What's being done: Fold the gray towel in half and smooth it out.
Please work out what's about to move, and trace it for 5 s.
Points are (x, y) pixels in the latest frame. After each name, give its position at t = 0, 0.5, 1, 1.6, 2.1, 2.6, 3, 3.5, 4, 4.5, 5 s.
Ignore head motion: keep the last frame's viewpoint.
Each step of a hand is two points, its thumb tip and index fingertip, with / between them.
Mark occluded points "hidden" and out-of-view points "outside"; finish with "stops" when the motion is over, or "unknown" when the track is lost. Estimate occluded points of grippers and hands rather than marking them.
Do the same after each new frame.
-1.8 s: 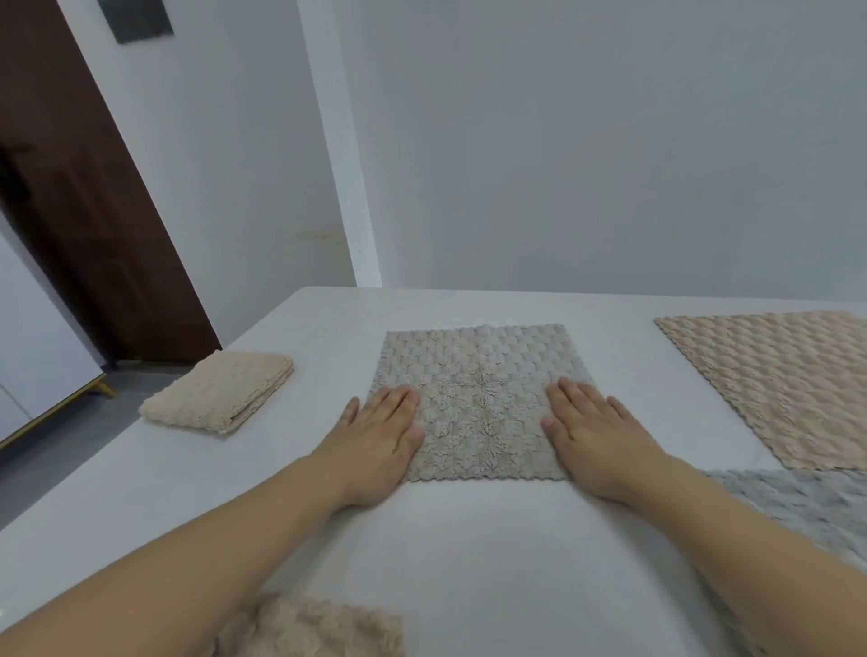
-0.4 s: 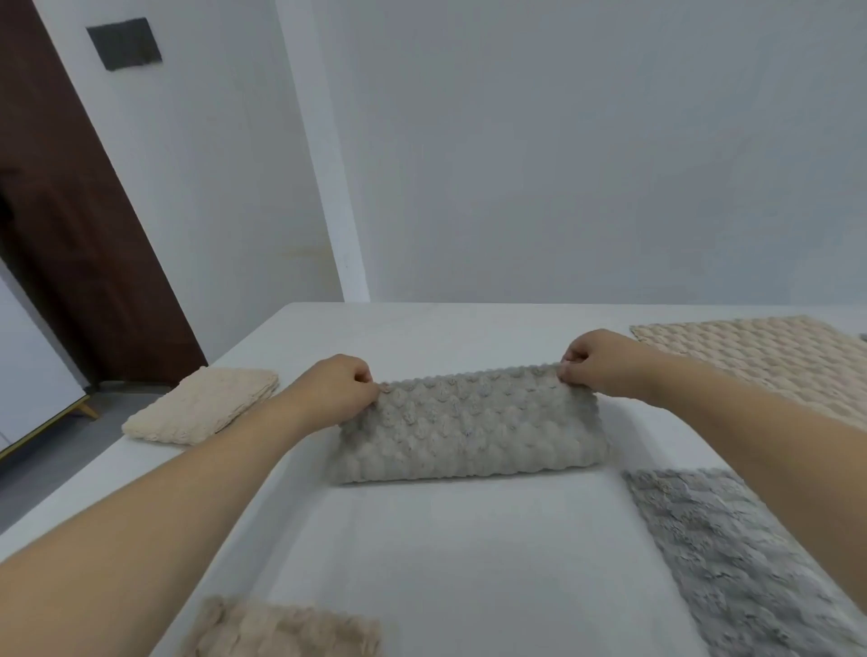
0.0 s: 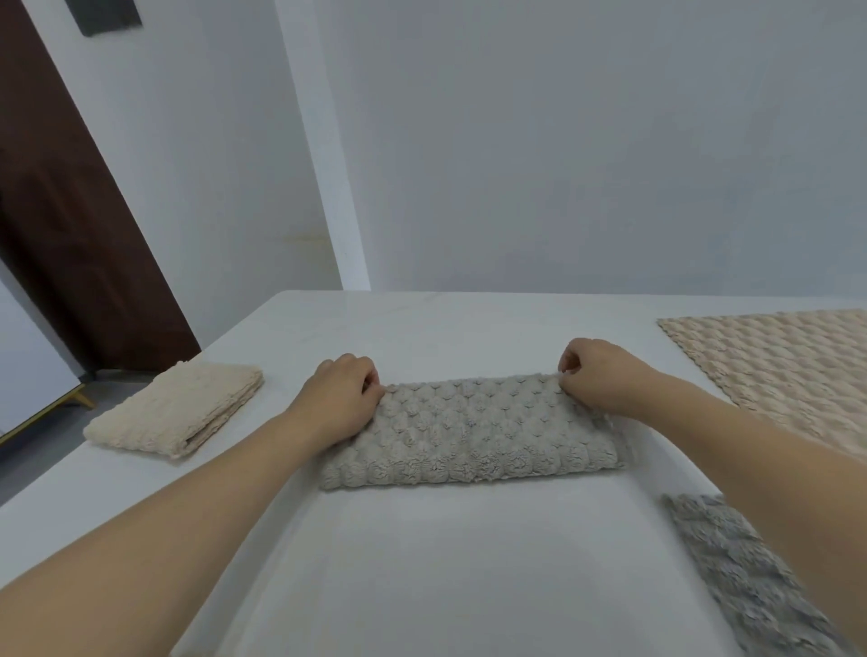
gray textured towel: (470, 431) (471, 429) (480, 431) (479, 425) (477, 426) (501, 422) (495, 425) (481, 426) (461, 425) (480, 424) (470, 423)
left hand: (380, 380)/(374, 388) (377, 377)/(377, 382) (383, 378)/(391, 384) (444, 383)/(447, 371) (435, 411)/(425, 376) (484, 394)/(478, 370) (461, 377)/(468, 378) (406, 421)/(396, 383) (393, 416)/(389, 379) (432, 379)/(427, 346) (401, 418)/(394, 382)
right hand: (571, 373)/(562, 372) (569, 379)/(573, 379) (580, 376)/(577, 375) (523, 358)/(518, 337) (526, 394)/(526, 363) (555, 392)/(554, 362) (554, 392)/(553, 361) (555, 393)/(552, 362) (459, 405)/(463, 373) (544, 388)/(547, 358) (545, 388)/(547, 358)

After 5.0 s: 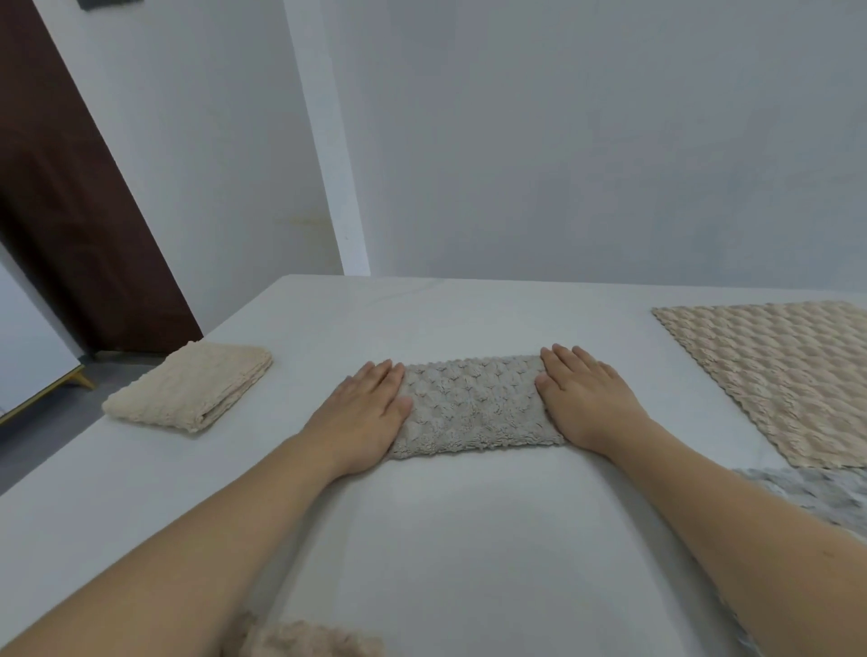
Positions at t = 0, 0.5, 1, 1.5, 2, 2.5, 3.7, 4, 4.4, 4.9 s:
gray textured towel: (471, 404) (463, 406) (475, 396) (479, 433) (478, 426) (492, 480) (469, 429) stops
left hand: (407, 397)/(399, 364) (400, 393)/(396, 359) (406, 400)/(396, 366) (408, 564)/(443, 487) (393, 492)/(397, 493) (429, 500)/(414, 494) (450, 367)/(412, 384) (448, 352)/(445, 376) (441, 424)/(436, 428) (428, 424)/(386, 439)
right hand: (544, 372)/(546, 344) (468, 390)/(473, 357) (545, 362)/(559, 327) (492, 387)/(492, 342) (470, 573)/(495, 506) (545, 487)/(538, 503) (479, 373)/(510, 400) (487, 369)/(522, 398) (488, 367)/(522, 398) (496, 361)/(518, 397)

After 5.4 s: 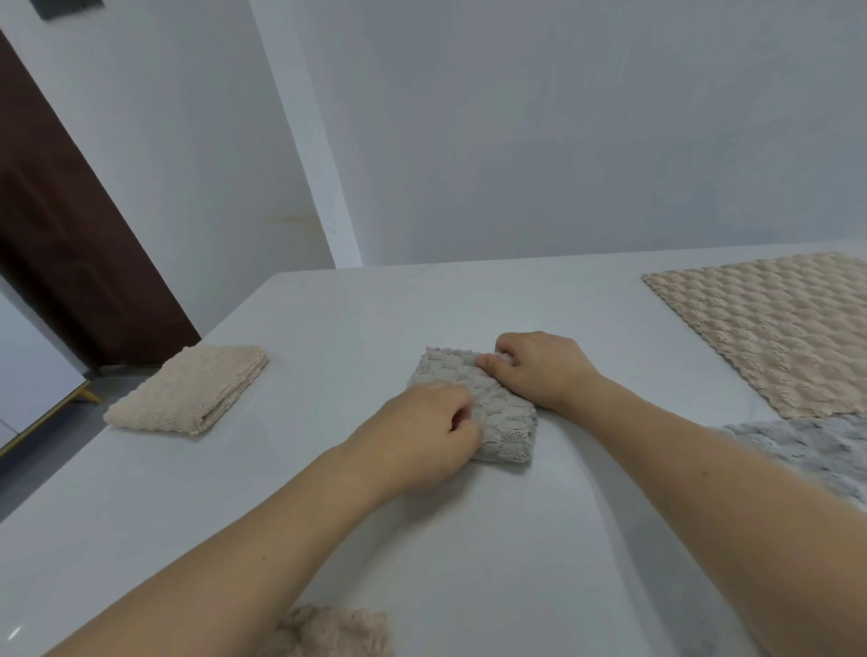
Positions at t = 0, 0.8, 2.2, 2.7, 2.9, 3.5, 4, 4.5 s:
gray textured towel: (477, 402) (470, 389) (480, 400) (480, 394) (485, 392) (465, 327) (443, 272) (443, 273)
left hand: (473, 420)/(461, 431) (503, 424)/(479, 402) (513, 437)/(473, 408) (431, 351)/(416, 366) (437, 343)/(426, 362) (418, 295)/(408, 302) (408, 259)/(397, 261) (393, 245)/(381, 266)
right hand: (478, 352)/(511, 368) (482, 350)/(509, 366) (482, 346)/(512, 361) (486, 332)/(509, 351) (488, 328)/(510, 349) (487, 288)/(489, 272) (470, 257)/(469, 248) (473, 242)/(484, 231)

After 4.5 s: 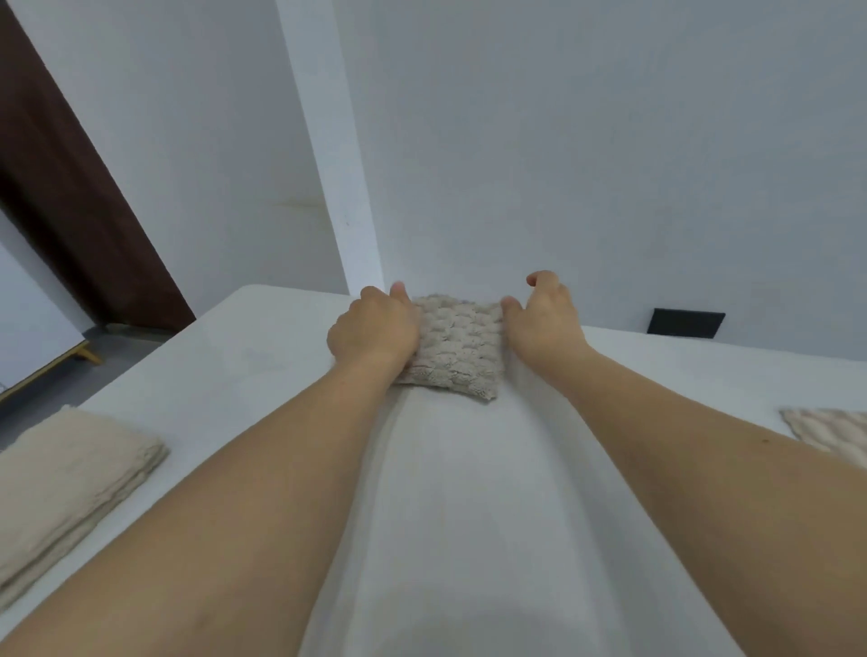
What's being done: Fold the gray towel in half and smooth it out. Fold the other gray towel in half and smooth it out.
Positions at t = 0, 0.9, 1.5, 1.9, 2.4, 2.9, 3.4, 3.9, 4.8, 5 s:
gray textured towel: (454, 345) (495, 521) stops
right hand: (509, 296)/(528, 278) outside unknown

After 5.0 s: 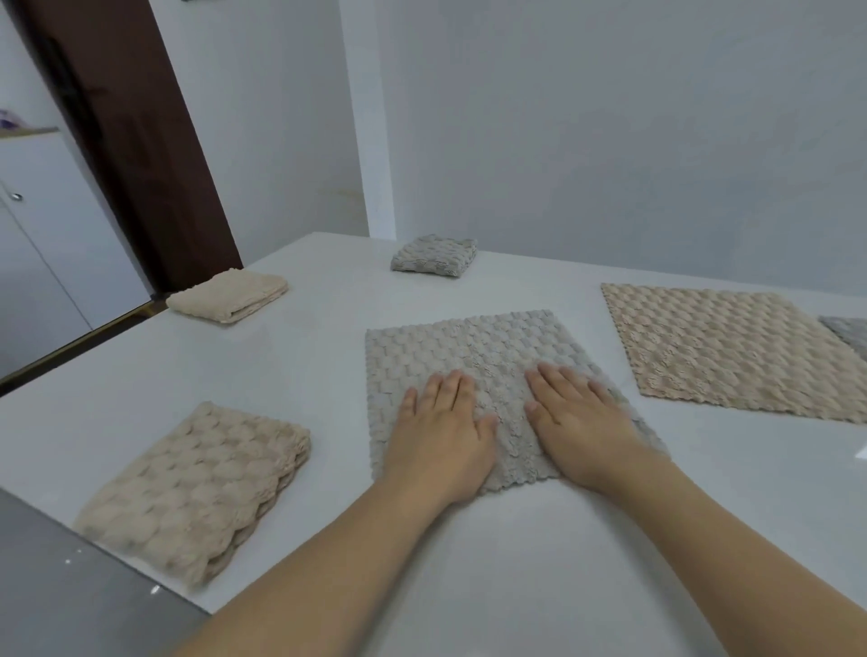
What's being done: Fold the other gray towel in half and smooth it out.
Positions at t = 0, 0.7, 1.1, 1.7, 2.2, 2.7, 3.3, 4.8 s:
left hand: (488, 409)/(468, 368) (463, 332)/(457, 309) (421, 340)/(410, 317) (462, 337)/(452, 305) (425, 379)/(407, 348) (469, 412)/(444, 372) (421, 387)/(401, 359) (432, 377)/(416, 345)
right hand: (531, 398)/(529, 363) (487, 334)/(484, 310) (530, 331)/(531, 310) (524, 316)/(529, 287) (555, 363)/(557, 337) (522, 396)/(523, 361) (561, 375)/(565, 345) (538, 369)/(539, 343)

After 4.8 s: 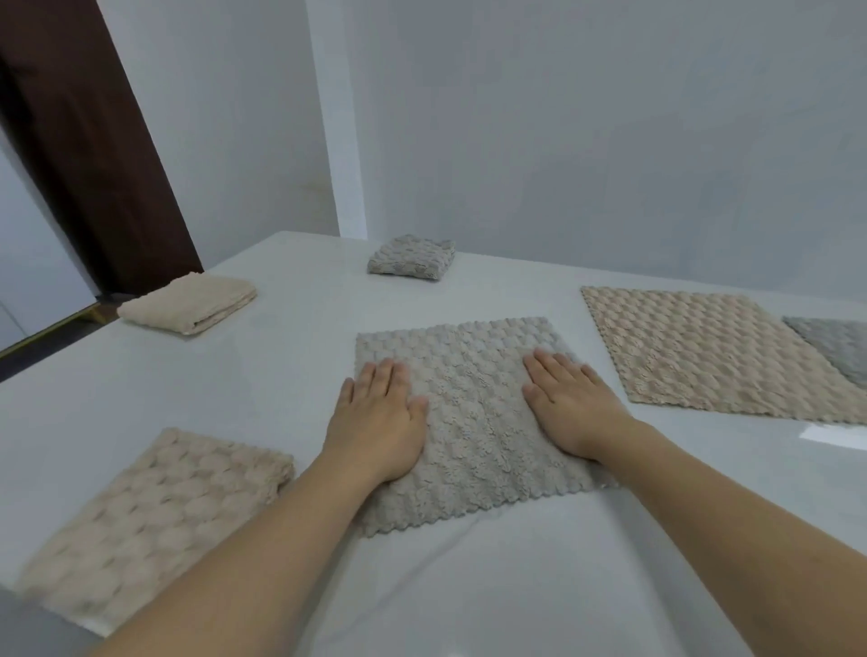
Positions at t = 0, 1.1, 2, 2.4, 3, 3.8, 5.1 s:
gray textured towel: (477, 413) (503, 440) (540, 445) (537, 433) (538, 435) (543, 452) (580, 482)
left hand: (420, 391)/(401, 357) (429, 491)/(448, 465) (453, 386)/(457, 391) (443, 371)/(449, 369) (443, 367)/(449, 374) (439, 373)/(432, 392) (558, 438)/(540, 392)
right hand: (528, 379)/(527, 351) (632, 501)/(603, 480) (638, 410)/(649, 416) (647, 391)/(650, 404) (624, 386)/(634, 390) (625, 411)/(648, 411) (609, 435)/(611, 389)

